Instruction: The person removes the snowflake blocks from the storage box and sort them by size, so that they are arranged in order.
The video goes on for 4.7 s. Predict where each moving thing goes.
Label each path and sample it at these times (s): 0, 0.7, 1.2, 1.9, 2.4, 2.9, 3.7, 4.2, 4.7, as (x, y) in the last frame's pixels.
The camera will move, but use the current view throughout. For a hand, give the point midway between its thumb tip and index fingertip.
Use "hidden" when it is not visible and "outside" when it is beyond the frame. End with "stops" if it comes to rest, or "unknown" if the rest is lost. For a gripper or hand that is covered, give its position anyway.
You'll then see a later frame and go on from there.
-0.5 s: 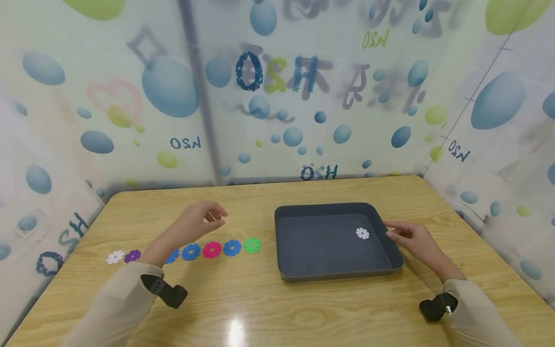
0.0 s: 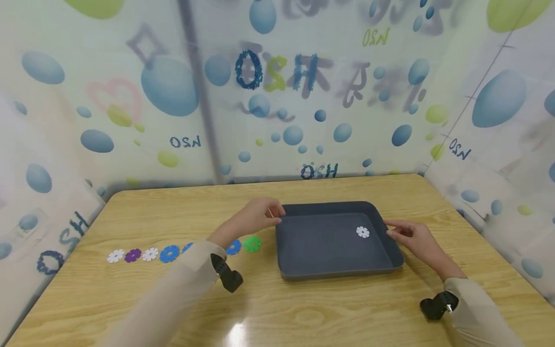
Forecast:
small white snowflake block: (362, 232) (362, 232) (362, 232) (362, 232) (362, 234) (362, 235) (349, 231) (327, 228) (292, 223)
left hand: (277, 219) (316, 229) (337, 231) (358, 233) (358, 236) (357, 234) (345, 229) (325, 227) (288, 221)

